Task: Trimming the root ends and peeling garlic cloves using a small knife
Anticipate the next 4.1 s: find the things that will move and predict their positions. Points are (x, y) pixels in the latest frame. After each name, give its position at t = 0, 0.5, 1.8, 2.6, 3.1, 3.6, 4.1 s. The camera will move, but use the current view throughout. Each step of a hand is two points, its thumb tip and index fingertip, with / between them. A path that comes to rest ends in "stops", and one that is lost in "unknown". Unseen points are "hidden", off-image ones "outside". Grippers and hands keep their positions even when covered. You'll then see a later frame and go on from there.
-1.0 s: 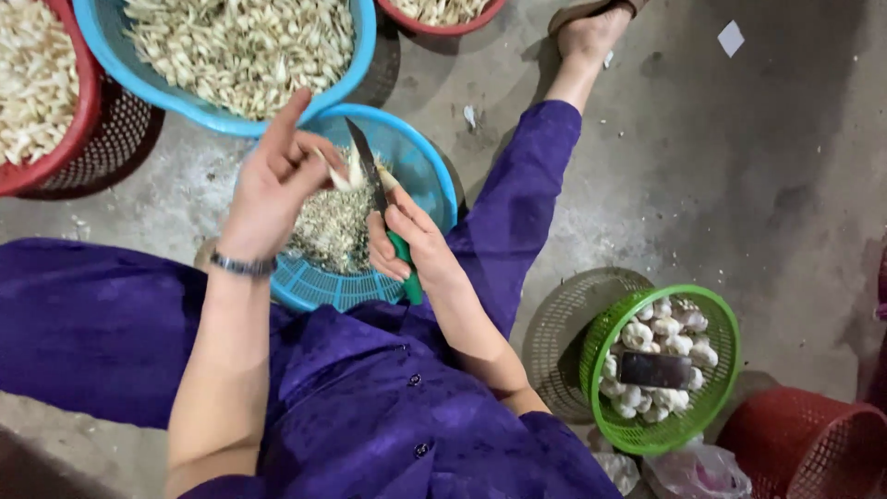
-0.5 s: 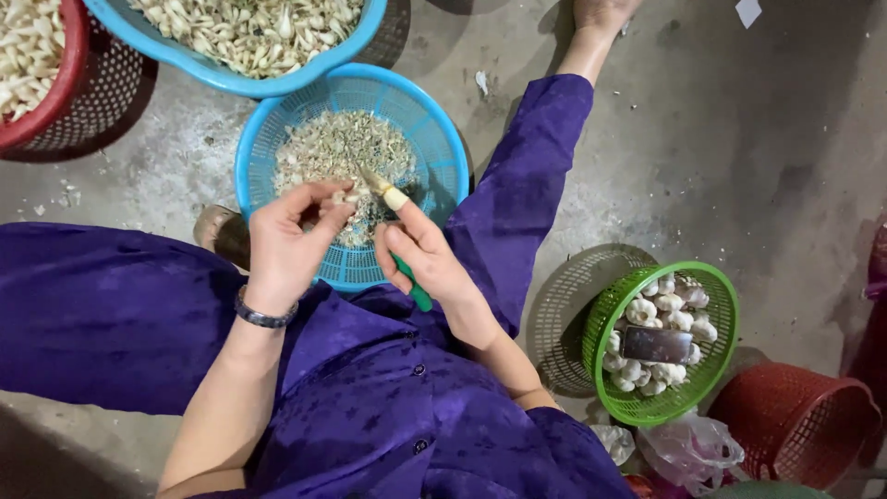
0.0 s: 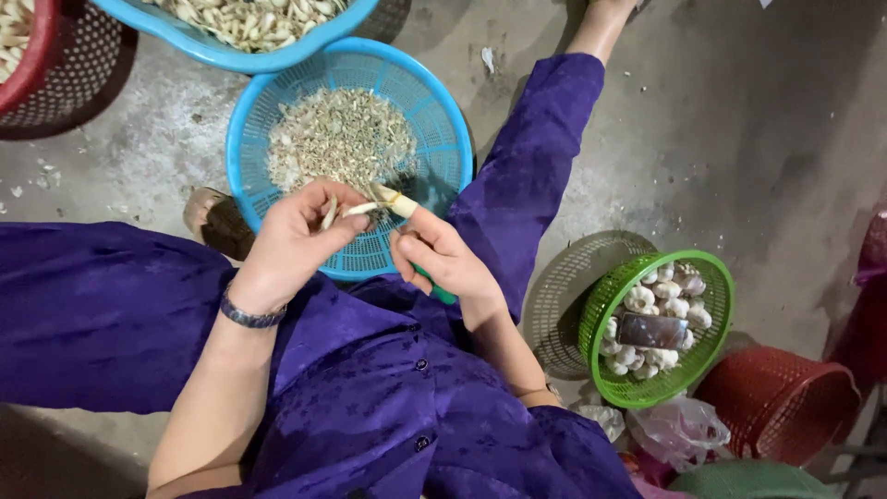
left hand: (364, 227)/(360, 205) (356, 213)/(359, 204) (369, 216)/(355, 208) (368, 219)/(356, 212) (368, 225)/(358, 218) (341, 203)/(342, 208) (342, 212)/(336, 225)
right hand: (403, 239)/(385, 189) (391, 249)/(379, 202) (399, 254)/(392, 198) (401, 256)/(394, 202) (400, 254)/(393, 203) (409, 239)/(404, 189) (403, 245)/(390, 199)

